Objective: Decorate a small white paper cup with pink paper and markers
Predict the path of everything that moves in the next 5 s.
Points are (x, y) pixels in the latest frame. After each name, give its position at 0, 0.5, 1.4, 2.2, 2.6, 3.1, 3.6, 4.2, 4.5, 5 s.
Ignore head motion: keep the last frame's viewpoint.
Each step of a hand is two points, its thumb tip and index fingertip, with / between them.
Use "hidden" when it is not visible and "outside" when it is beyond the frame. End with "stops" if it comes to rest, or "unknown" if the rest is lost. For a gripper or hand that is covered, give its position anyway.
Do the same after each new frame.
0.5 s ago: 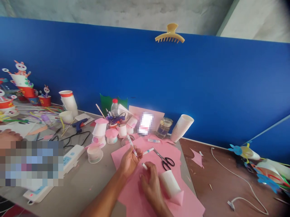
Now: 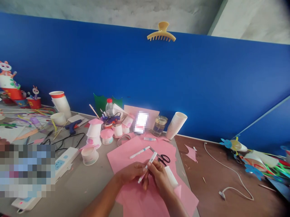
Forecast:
white marker with pink band: (148, 167) (179, 155) (170, 154) (168, 154) (163, 156) (164, 156) (162, 155) (166, 153) (163, 156) (159, 156)
small white paper cup: (170, 177) (170, 177) (147, 154) (145, 157) (147, 159) (149, 161) (148, 160) (153, 158) (151, 162) (148, 166)
pink paper cone: (178, 192) (178, 192) (158, 154) (156, 153) (157, 155) (157, 155) (156, 154) (161, 152) (157, 153) (152, 154)
left hand: (148, 166)/(145, 180) (148, 164)/(150, 161) (142, 154)/(140, 148) (145, 158)/(146, 151) (147, 159)/(149, 151) (144, 157)/(151, 150) (143, 157)/(150, 154) (136, 152)/(142, 156) (140, 154)/(146, 151) (145, 168)/(145, 148)
right hand: (148, 161)/(143, 164) (175, 155)/(175, 151) (163, 156)/(168, 146) (160, 158)/(166, 147) (157, 158)/(161, 148) (161, 155)/(160, 148) (155, 159)/(160, 147) (162, 154)/(164, 147) (160, 155)/(160, 147) (157, 156)/(156, 148)

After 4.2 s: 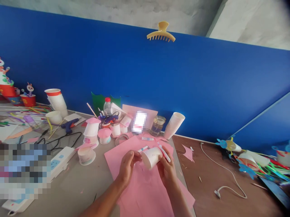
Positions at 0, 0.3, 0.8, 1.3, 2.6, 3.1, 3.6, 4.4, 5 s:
white marker with pink band: (164, 153) (161, 156) (157, 155) (155, 155) (158, 156) (166, 155) (171, 156) (171, 156) (168, 157)
small white paper cup: (151, 157) (149, 161) (146, 166) (144, 166) (144, 165) (149, 166) (150, 164) (152, 173) (152, 173)
pink paper cone: (160, 152) (156, 151) (151, 153) (149, 153) (150, 155) hidden hidden hidden hidden
left hand: (134, 151)/(140, 156) (139, 154)/(144, 150) (143, 168)/(143, 147) (145, 165)/(144, 148) (143, 159)/(142, 150) (144, 160)/(146, 152) (143, 157)/(148, 156) (135, 151)/(136, 151) (136, 155)/(139, 156)
right hand: (161, 154)/(162, 146) (158, 155)/(158, 147) (155, 155)/(154, 147) (154, 155)/(152, 148) (154, 155)/(154, 151) (161, 153)/(160, 149) (168, 154)/(167, 149) (167, 154)/(166, 149) (164, 154)/(163, 150)

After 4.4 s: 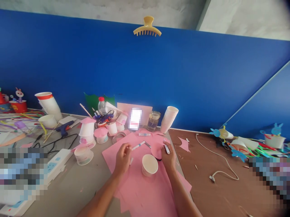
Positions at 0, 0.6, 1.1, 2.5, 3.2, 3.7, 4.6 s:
white marker with pink band: (167, 149) (164, 150) (161, 150) (159, 150) (159, 149) (161, 149) (140, 166)
left hand: (131, 146)/(132, 147) (133, 150)/(136, 152) (131, 159)/(137, 157) (127, 153)/(128, 153) (126, 150)/(129, 147) (128, 150)/(129, 143) (130, 145)/(132, 140)
right hand: (163, 147)/(162, 142) (160, 148)/(159, 143) (158, 148)/(157, 144) (156, 150)/(155, 144) (156, 148)/(155, 144) (159, 147)/(158, 142) (142, 170)/(135, 164)

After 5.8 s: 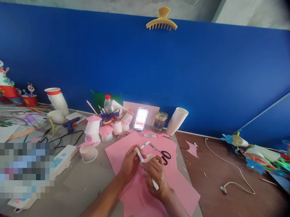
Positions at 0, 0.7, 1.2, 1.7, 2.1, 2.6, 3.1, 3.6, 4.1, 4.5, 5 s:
white marker with pink band: (147, 168) (146, 168) (144, 169) (144, 168) (130, 152) (129, 141) (124, 150) stops
small white paper cup: (150, 159) (150, 159) (150, 159) (150, 159) (150, 159) (151, 160) (155, 159) (150, 159) (149, 158) (144, 154) (142, 150)
left hand: (138, 148)/(140, 150) (138, 148)/(139, 149) (137, 149)/(139, 152) (137, 149)/(139, 152) (120, 140)/(121, 140) (122, 141)/(122, 141) (147, 163)/(146, 148) (150, 167)/(145, 143) (150, 166)/(147, 145) (147, 160)/(143, 142) (141, 157)/(141, 139)
right hand: (148, 172)/(139, 165) (147, 174)/(139, 172) (146, 174)/(137, 172) (144, 172)/(137, 171) (150, 167)/(145, 154) (149, 164)/(148, 152) (150, 158)/(152, 147) (169, 152)/(165, 144) (160, 153)/(162, 147) (160, 154)/(161, 148) (161, 154)/(160, 149)

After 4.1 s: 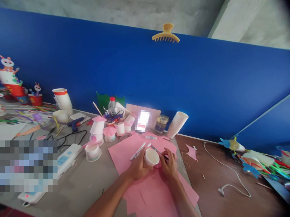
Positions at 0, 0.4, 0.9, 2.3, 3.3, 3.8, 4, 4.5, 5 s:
small white paper cup: (151, 158) (146, 154) (144, 151) (138, 147) stops
pink paper cone: (158, 165) (158, 165) (158, 165) (154, 163) (151, 161) stops
white and blue glue stick: (151, 137) (151, 137) (151, 137) (151, 137) (150, 137) (163, 135) (155, 156) (152, 163) (153, 165)
left hand: (152, 167)/(149, 146) (149, 161)/(145, 143) (143, 157)/(143, 141) (151, 169)/(156, 167) (151, 165)/(154, 167) (149, 162)/(153, 160) (151, 161)/(152, 157) (152, 162)/(155, 162) (153, 165)/(158, 173)
right hand: (161, 154)/(163, 149) (161, 156)/(162, 150) (162, 156)/(161, 150) (160, 156)/(159, 152) (155, 139)/(151, 135) (163, 140)/(159, 139) (159, 159)/(155, 156) (156, 167)/(150, 175) (157, 174)/(150, 176)

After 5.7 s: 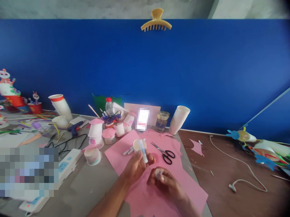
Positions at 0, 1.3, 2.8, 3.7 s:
white and blue glue stick: (144, 153) (160, 173) (165, 154) (172, 160)
left hand: (141, 150)/(146, 154) (161, 175)/(166, 181) (154, 168)/(152, 151) (152, 159)/(153, 151)
right hand: (159, 176)/(155, 179) (162, 170)/(156, 167) (162, 159)/(163, 149) (166, 166)/(167, 158)

